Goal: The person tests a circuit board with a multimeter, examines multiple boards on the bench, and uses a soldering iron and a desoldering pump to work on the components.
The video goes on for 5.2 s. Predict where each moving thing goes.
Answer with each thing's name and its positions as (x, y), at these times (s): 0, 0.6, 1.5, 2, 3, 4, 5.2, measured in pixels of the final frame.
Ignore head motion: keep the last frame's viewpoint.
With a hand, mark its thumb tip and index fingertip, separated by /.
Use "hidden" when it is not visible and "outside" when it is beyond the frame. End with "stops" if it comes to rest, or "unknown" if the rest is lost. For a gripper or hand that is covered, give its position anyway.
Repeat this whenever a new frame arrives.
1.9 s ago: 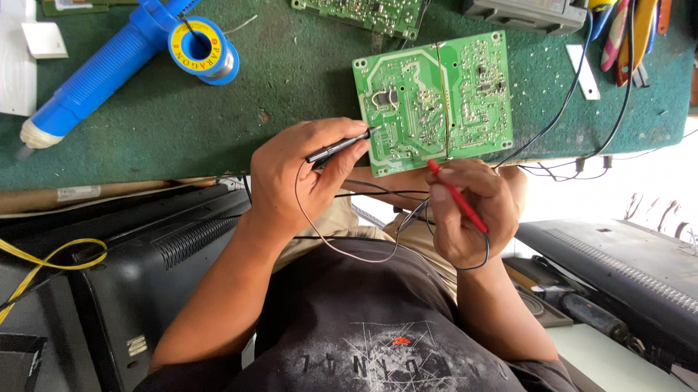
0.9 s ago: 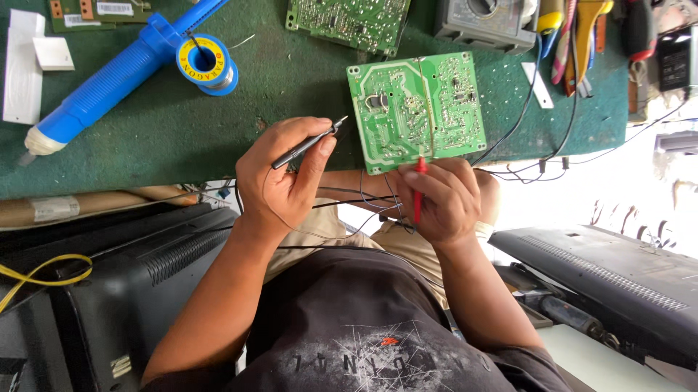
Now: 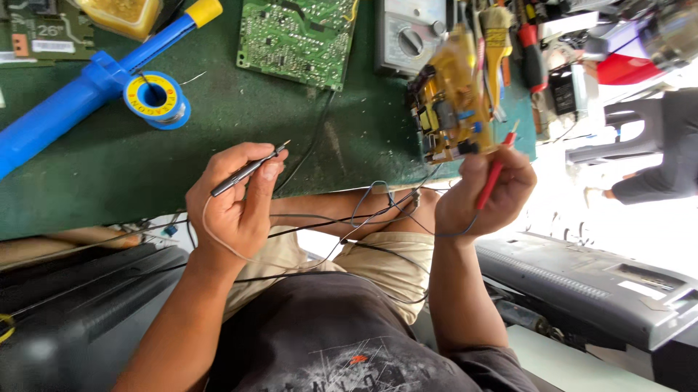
light green circuit board: (453, 96) (370, 132) (370, 130) (370, 130) (370, 130) (370, 130) (398, 140)
black multimeter probe: (248, 170) (243, 165) (314, 171) (314, 171) (320, 171) (319, 171) (303, 176)
red multimeter probe: (496, 169) (376, 203) (390, 190) (382, 190) (383, 193) (383, 195) (502, 149)
left hand: (272, 162)/(271, 151) (263, 159)/(262, 149) (332, 165)/(328, 156) (332, 165)/(328, 157) (336, 163)/(335, 158) (334, 162)/(332, 158) (342, 169)/(338, 165)
right hand: (483, 154)/(507, 154) (361, 181)/(361, 188) (369, 179)/(371, 175) (362, 178)/(365, 177) (365, 182)/(364, 180) (365, 183)/(364, 179) (477, 139)/(491, 137)

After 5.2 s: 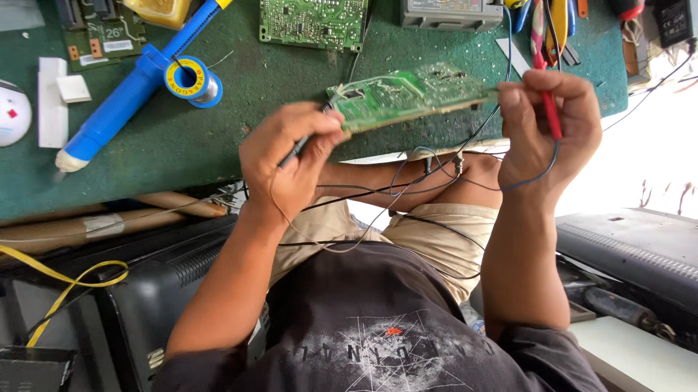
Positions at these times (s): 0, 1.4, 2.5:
light green circuit board: (412, 97) (397, 98) (393, 101)
black multimeter probe: (302, 139) (307, 136) (333, 137)
red multimeter probe: (546, 96) (420, 160) (406, 162)
left hand: (343, 131)/(335, 126) (332, 126)/(340, 107) (346, 136)/(349, 127)
right hand: (513, 87)/(533, 82) (406, 158)/(407, 146) (387, 153)/(388, 151)

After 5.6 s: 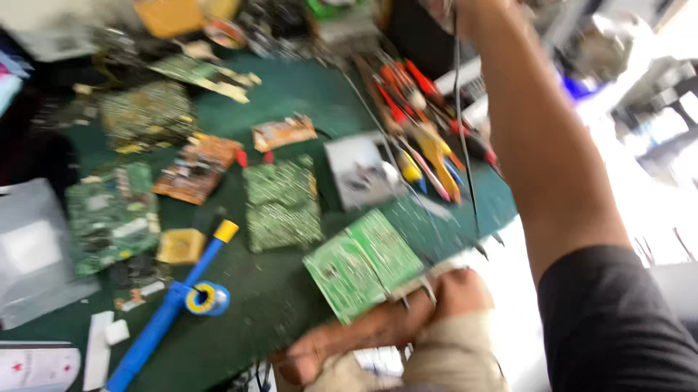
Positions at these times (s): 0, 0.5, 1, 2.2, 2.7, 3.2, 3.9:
right hand: (429, 16)/(422, 37) (318, 219)/(323, 190) (380, 380)/(356, 378) outside outside outside outside

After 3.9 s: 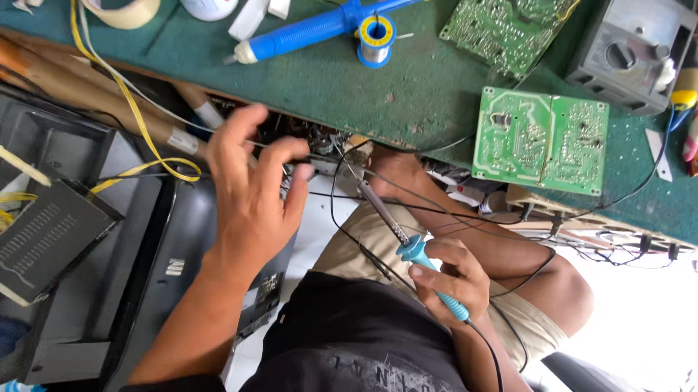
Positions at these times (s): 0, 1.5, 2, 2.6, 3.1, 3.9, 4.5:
teal-handled soldering iron: (414, 252) (571, 297) (629, 316) outside (587, 217) (569, 216) (567, 213)
blue desoldering pump: (327, 26) (368, 242) (417, 290) (458, 244) outside (524, 6) (537, 17)
left hand: (303, 164)/(303, 148) (374, 270)/(375, 235) (435, 348)/(432, 271) (472, 292)/(471, 235) (460, 9)/outside (540, 27)/outside (561, 29)/outside
right hand: (419, 274)/(413, 272) (618, 341)/(593, 308) (651, 358)/(643, 330) outside (599, 226)/(609, 221) (582, 224)/(590, 222) (578, 226)/(592, 219)

